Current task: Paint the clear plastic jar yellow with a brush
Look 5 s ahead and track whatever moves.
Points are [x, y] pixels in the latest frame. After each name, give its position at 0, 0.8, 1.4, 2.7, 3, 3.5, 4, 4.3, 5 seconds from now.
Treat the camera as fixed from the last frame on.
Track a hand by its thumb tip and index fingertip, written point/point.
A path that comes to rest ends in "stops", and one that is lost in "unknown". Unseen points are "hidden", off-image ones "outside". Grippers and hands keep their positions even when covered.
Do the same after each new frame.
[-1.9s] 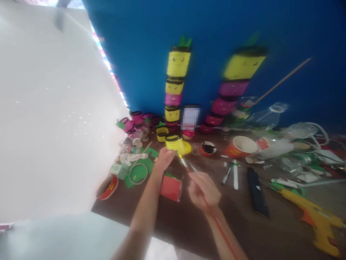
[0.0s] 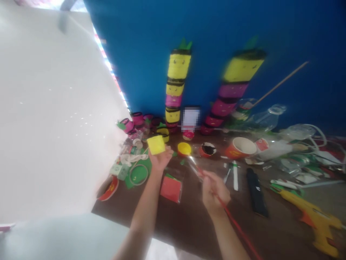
yellow-painted plastic jar with black rim: [156, 145] [167, 141] [170, 141] [176, 143] stops
long red-handled paintbrush: [222, 204] [214, 157] [232, 162] [215, 197] [215, 198] [214, 198] stops
left hand: [151, 147]/[164, 145] [162, 146]/[163, 146] [167, 145]/[169, 145] [179, 152]/[179, 146] [178, 152]/[178, 146] stops
right hand: [206, 178]/[202, 172] [194, 152]/[192, 154] [204, 151]/[202, 152] [196, 173]/[192, 170] [196, 173]/[192, 171] stops

